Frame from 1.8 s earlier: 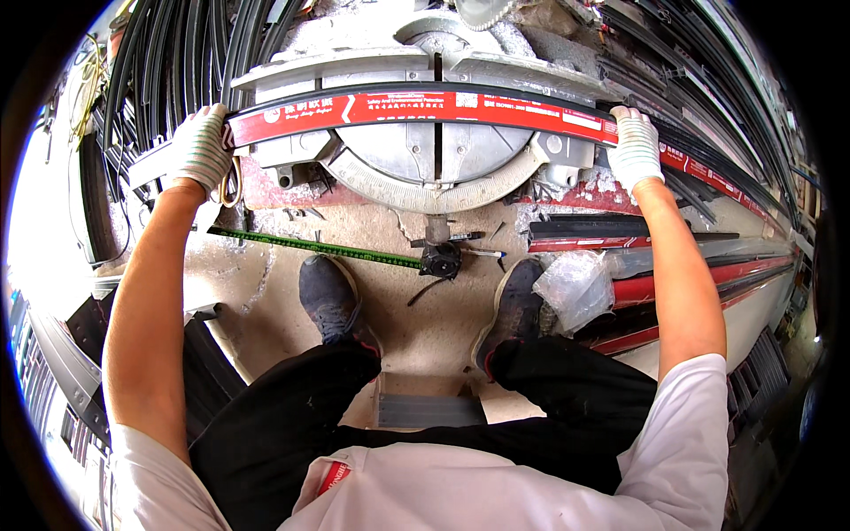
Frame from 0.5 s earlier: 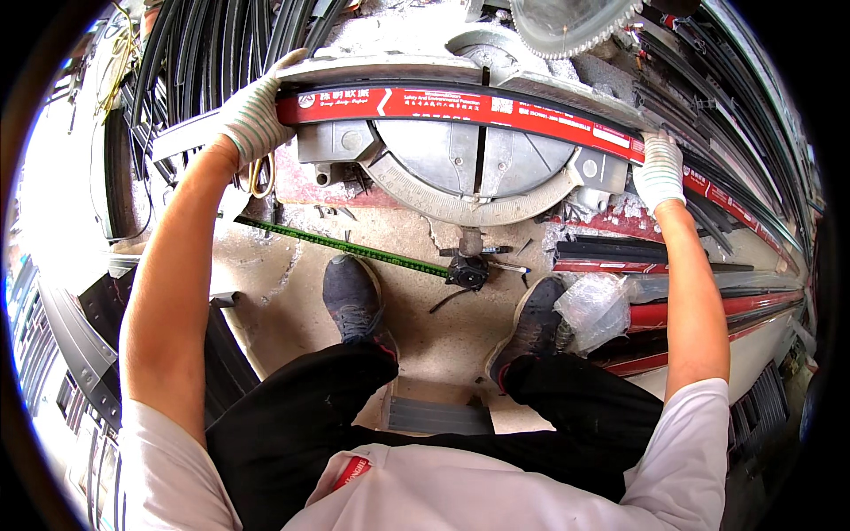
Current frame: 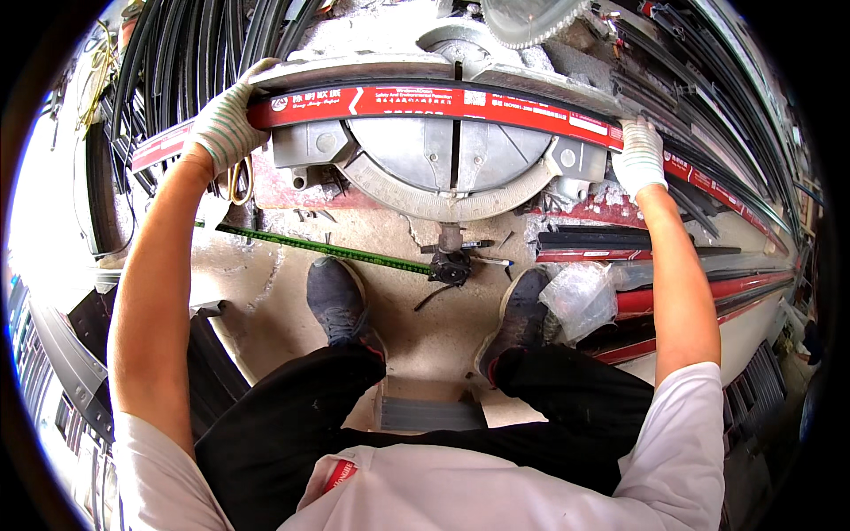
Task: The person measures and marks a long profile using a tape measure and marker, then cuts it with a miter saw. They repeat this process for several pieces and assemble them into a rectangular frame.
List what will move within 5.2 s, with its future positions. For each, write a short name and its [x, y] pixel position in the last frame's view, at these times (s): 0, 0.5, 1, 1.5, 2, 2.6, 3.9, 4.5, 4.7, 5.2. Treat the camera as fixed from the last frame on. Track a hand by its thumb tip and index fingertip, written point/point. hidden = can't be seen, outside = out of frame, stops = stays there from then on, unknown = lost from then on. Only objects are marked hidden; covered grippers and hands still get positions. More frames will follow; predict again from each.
long black profile with red film: [542, 113] [543, 113] [543, 114] [542, 115] [545, 113] [546, 114] [624, 147] [452, 95] stops
miter saw with blue handle: [531, 19] [531, 19] [531, 19] [531, 19] [531, 19] [531, 19] hidden [580, 140] [570, 139] [565, 145]
left hand: [268, 127]/[281, 61] [267, 126]/[278, 66] [276, 121]/[281, 66] [278, 134]/[285, 66] [279, 121]/[284, 64] [260, 110]/[272, 89] [276, 102]/[282, 93] [265, 105]/[273, 91] stops

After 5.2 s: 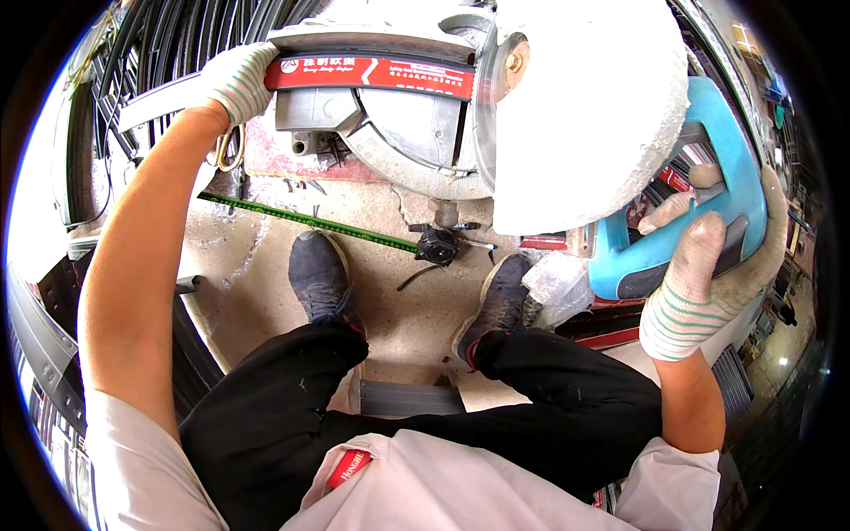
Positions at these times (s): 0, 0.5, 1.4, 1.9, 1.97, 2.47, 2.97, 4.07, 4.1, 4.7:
long black profile with red film: [449, 80] [450, 78] [449, 79] [450, 79] [449, 80] [452, 78] [453, 79] [769, 246] [769, 245] [759, 241]
miter saw with blue handle: [591, 126] [592, 129] [591, 128] [590, 129] [591, 127] [604, 119] [597, 123] [576, 64] [572, 63] [570, 59]
right hand: [710, 221]/[758, 160] [709, 222]/[761, 159] [708, 218]/[753, 160] [711, 223]/[758, 159] [712, 217]/[762, 161] [718, 202]/[770, 158] [700, 205]/[762, 168] [654, 200]/[739, 162] stops

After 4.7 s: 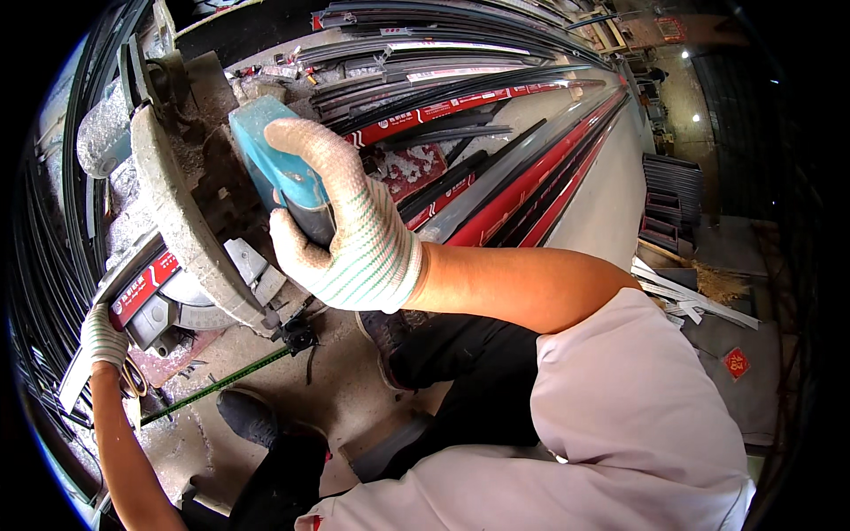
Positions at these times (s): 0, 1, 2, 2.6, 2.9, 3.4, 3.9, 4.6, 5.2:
long black profile with red film: [405, 118] [406, 121] [401, 124] [399, 126] [399, 128] [337, 176] stops
short black profile piece with red film: hidden hidden hidden hidden hidden [134, 291] [90, 372] hidden outside
miter saw with blue handle: [202, 186] [204, 191] [207, 202] [210, 206] [215, 211] [214, 218] [195, 108] [173, 41] [157, 68]
left hand: [109, 315]/[110, 295] [109, 314]/[110, 299] [108, 313]/[109, 299] [106, 313]/[108, 299] [107, 314]/[107, 300] [114, 327]/[108, 301] [95, 388]/[86, 372] unknown
right hand: [280, 226]/[284, 131] [285, 238]/[291, 149] [294, 256]/[297, 177] [296, 268]/[301, 192] [304, 278]/[307, 212] [263, 120]/[273, 42] outside outside [408, 293]/[367, 270]

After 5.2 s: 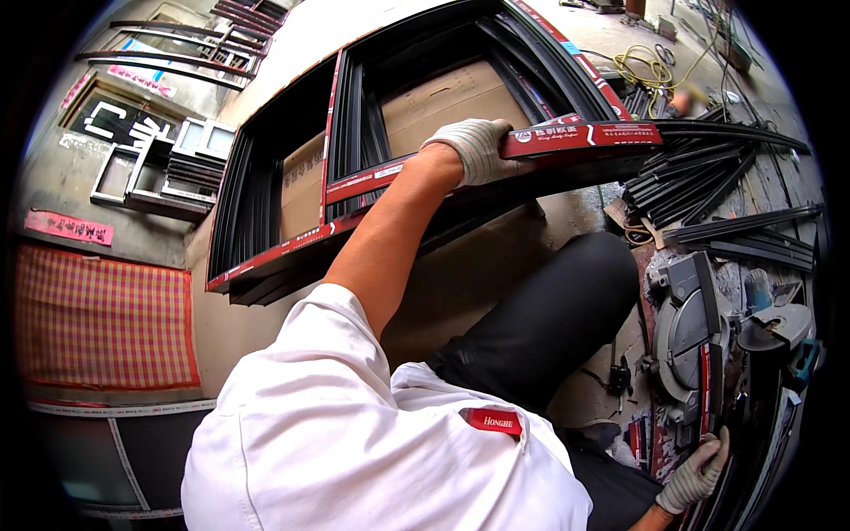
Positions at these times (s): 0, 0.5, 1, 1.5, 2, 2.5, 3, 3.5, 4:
short black profile piece with red film: [494, 146] [486, 153] [477, 151] [477, 151] [475, 150] [478, 151] [467, 157] [475, 157] [474, 159]
left hand: [530, 171]/[506, 141] [526, 171]/[497, 148] [514, 170]/[492, 147] [508, 164]/[484, 143] [497, 165]/[483, 144] [488, 165]/[478, 143] [488, 168]/[480, 150] [511, 171]/[489, 151] [515, 164]/[482, 155]
right hand: [715, 445]/[728, 430] [692, 421]/[700, 405] [684, 423]/[690, 409] [674, 424]/[681, 412] [661, 434]/[668, 419] [656, 428]/[664, 412] [660, 425]/[665, 408] [668, 414]/[672, 406] [675, 419]/[676, 413]

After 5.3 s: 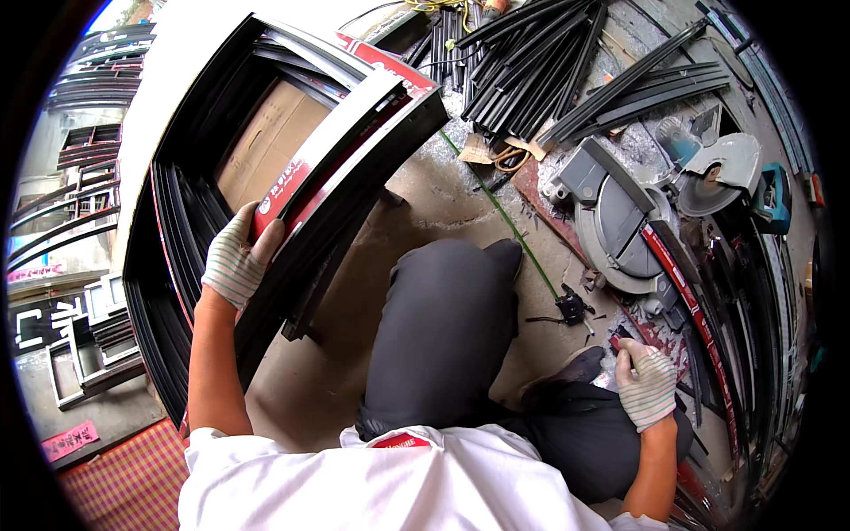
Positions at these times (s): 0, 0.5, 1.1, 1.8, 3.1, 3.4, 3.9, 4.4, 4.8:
short black profile piece with red film: [262, 216] [255, 220] [259, 216] [268, 222] [264, 216] [264, 213] [271, 216] [272, 222] [281, 196]
left hand: [281, 223]/[270, 206] [276, 223]/[265, 206] [277, 221]/[264, 206] [290, 223]/[274, 208] [287, 214]/[269, 201] [288, 209]/[269, 209] [297, 211]/[277, 213] [303, 233]/[266, 195] [319, 229]/[271, 168]
right hand: [625, 352]/[626, 345] [623, 366]/[625, 355] [621, 352]/[622, 344] [623, 349]/[624, 341] [622, 344]/[624, 338] [620, 336]/[622, 329] [608, 325]/[609, 315] [414, 230]/[375, 153] [453, 172]/[448, 133]

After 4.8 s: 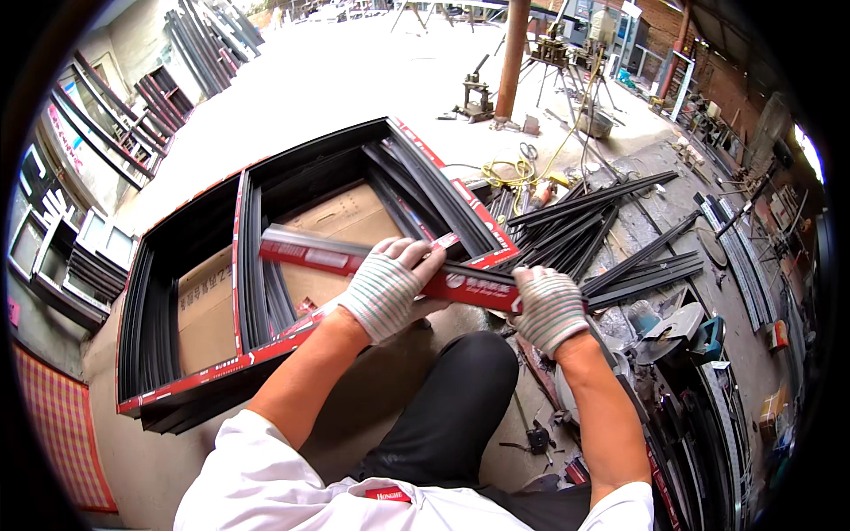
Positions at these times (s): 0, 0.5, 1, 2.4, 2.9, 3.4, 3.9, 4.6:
short black profile piece with red film: [418, 272] [558, 258] [565, 271] [317, 283] [309, 335] [289, 391] [275, 391] [296, 266]
black and red window frame with crossbar: [276, 252] [272, 260] [268, 250] [256, 256] [249, 262] [250, 271] [267, 254] [256, 249]
left hand: [441, 303]/[440, 253] [438, 298]/[407, 293] [415, 322]/[385, 317] [255, 353]/[240, 359] [261, 349]/[249, 354] [229, 378]/[229, 379] [208, 346]/[206, 340] [316, 278]/[334, 266]
right hand: [518, 303]/[526, 280] [585, 353]/[598, 349] [588, 368]/[603, 360] [410, 302]/[417, 276] [400, 326]/[404, 303] [386, 394]/[386, 364] [334, 400]/[336, 371] [370, 331]/[392, 304]

